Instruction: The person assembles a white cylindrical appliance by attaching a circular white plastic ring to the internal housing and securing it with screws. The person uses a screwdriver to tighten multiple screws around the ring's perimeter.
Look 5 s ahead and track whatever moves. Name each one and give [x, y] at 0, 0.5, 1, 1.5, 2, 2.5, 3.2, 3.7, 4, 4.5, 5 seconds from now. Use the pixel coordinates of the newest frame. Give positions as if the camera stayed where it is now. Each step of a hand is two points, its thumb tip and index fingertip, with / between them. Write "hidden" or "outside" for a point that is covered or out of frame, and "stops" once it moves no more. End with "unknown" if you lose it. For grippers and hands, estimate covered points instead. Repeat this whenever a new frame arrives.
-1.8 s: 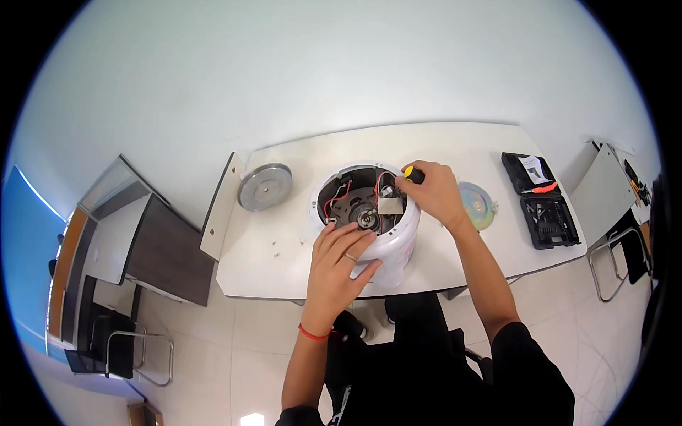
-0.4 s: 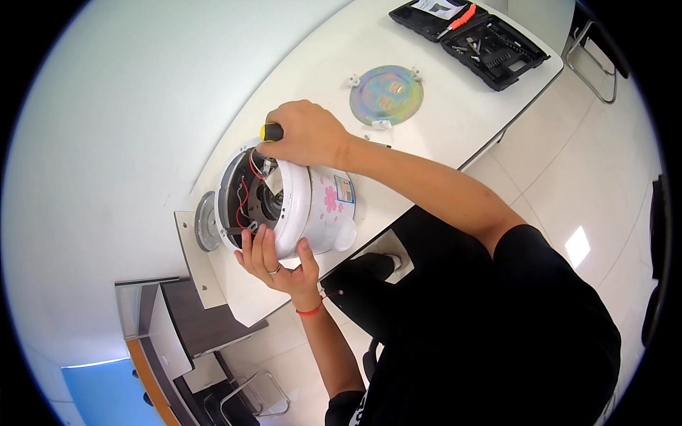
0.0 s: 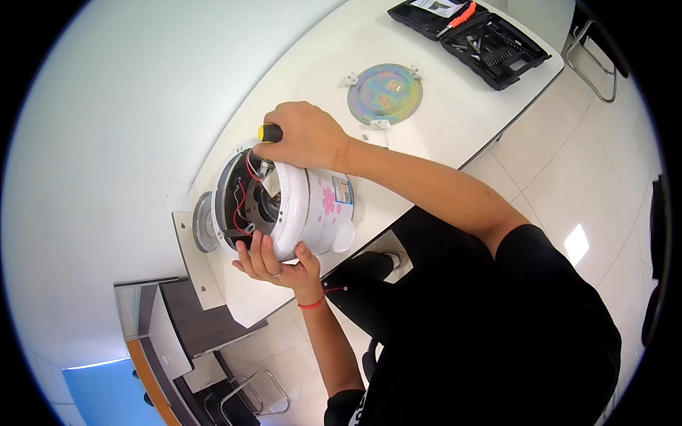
black and yellow screwdriver: [272, 133] [273, 133] [268, 133] [271, 132] [271, 133] [271, 133] [284, 123] [283, 122] [283, 122] [283, 116] [324, 68]
white plastic ring: [294, 211] [294, 210] [291, 208] [295, 209] [294, 209] [293, 209] [292, 232] [296, 233] [294, 236] [289, 237] [286, 241]
left hand: [299, 242]/[266, 236] [295, 248]/[266, 235] [279, 249]/[259, 230] [282, 248]/[268, 234] [281, 249]/[267, 234] [277, 249]/[264, 233] [216, 191]/[224, 186] [218, 191]/[222, 187] [210, 195]/[222, 187] [209, 200]/[223, 188] [210, 229]/[210, 208]
right hand: [262, 151]/[278, 141] [261, 150]/[280, 141] [261, 151]/[277, 140] [259, 151]/[276, 140] [261, 152]/[277, 143] [258, 152]/[273, 138] [264, 144]/[281, 132] [266, 144]/[287, 135] [266, 143]/[289, 136] [260, 139]/[284, 128] [296, 91]/[305, 69]

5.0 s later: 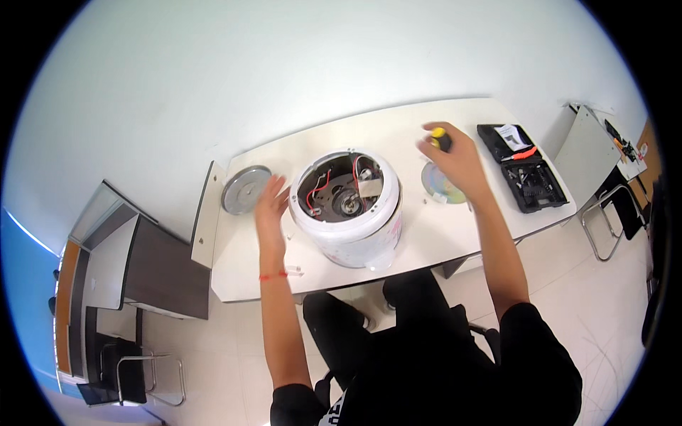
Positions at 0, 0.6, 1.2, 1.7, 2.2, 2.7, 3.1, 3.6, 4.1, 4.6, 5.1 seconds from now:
black and yellow screwdriver: [442, 141] [543, 196] [542, 146] [546, 143] [543, 143] [526, 135] [483, 168] [477, 197] [490, 208] stops
left hand: [269, 191]/[275, 176] [284, 260]/[280, 247] [283, 261]/[286, 253] [282, 260]/[285, 252] [281, 261]/[284, 253] [279, 262]/[277, 251] [276, 263]/[276, 252] [427, 294]/[433, 284] [437, 226]/[426, 216] [433, 223]/[430, 221] [438, 227]/[436, 224]
right hand: [420, 142]/[427, 133] [529, 196]/[531, 192] [531, 136]/[538, 146] [536, 132]/[542, 142] [533, 133]/[538, 143] [546, 130]/[540, 128] [499, 159]/[495, 155] [498, 186]/[492, 189] [515, 194]/[508, 200] stops

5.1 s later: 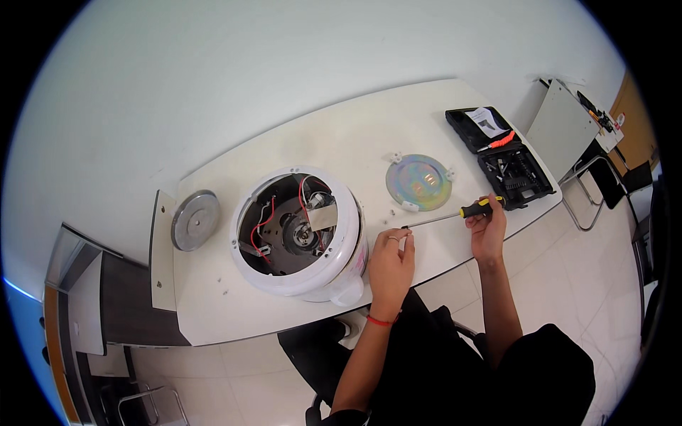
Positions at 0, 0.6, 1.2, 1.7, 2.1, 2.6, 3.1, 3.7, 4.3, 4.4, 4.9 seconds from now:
black and yellow screwdriver: [466, 212] [468, 206] [478, 203] [350, 135] [339, 105] [327, 118] [287, 120] [250, 150] [244, 149] [243, 149] [237, 158]
small silver screw: [405, 229] [400, 232] [320, 256] [228, 281] [224, 268] [220, 253] [238, 250] stops
left hand: [409, 238]/[406, 234] [407, 238]/[404, 233] [416, 277]/[418, 264] [235, 279]/[227, 271] [205, 267]/[211, 257] [220, 256]/[214, 246] [235, 259]/[233, 248] stops
right hand: [494, 194]/[482, 200] [498, 193]/[484, 197] [507, 195]/[494, 194] [423, 79]/[374, 72] [411, 55]/[371, 50] [400, 64]/[365, 54] [284, 94]/[274, 90] [227, 166]/[240, 139] [225, 169]/[237, 136] [225, 168]/[235, 131] [220, 182]/[218, 130]

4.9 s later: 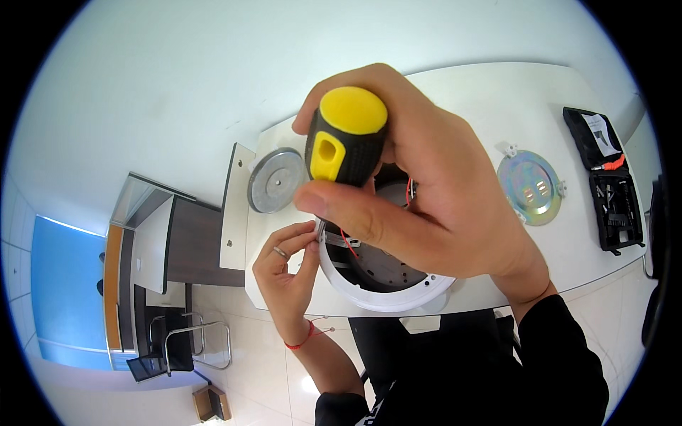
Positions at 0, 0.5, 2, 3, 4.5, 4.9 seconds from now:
black and yellow screwdriver: [337, 170] [340, 157] [350, 168] [339, 172] [347, 170] [346, 174]
right hand: [309, 203]/[305, 122] [313, 192]/[319, 111] [347, 155]/[325, 83] [322, 155]/[352, 110] [323, 139]/[362, 99] [330, 150]/[348, 99]

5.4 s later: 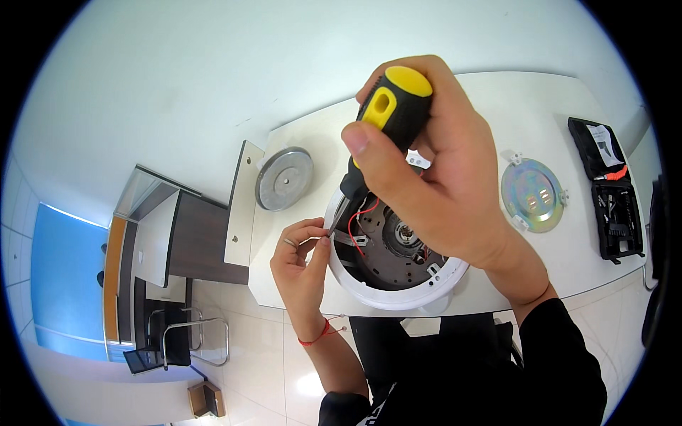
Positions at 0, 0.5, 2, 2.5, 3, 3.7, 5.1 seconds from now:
black and yellow screwdriver: [359, 170] [356, 171] [339, 115] [281, 167] [279, 182] [275, 193] [274, 196]
white plastic ring: [399, 299] [399, 299] [399, 299] [399, 299] [399, 299] [399, 299] [380, 345]
small silver screw: [329, 234] [329, 234] hidden [338, 219] [336, 216] [335, 218] [334, 223]
left hand: [325, 239]/[323, 229] [325, 239]/[324, 229] [353, 203]/[347, 199] [334, 212]/[335, 206] [336, 214]/[336, 207] [333, 212]/[333, 207] [339, 223]/[329, 201]
right hand: [347, 142]/[366, 100] [344, 147]/[359, 98] [323, 82]/[305, 34] [272, 129]/[226, 77] [248, 154]/[217, 84] [233, 166]/[215, 110] [258, 146]/[220, 109]

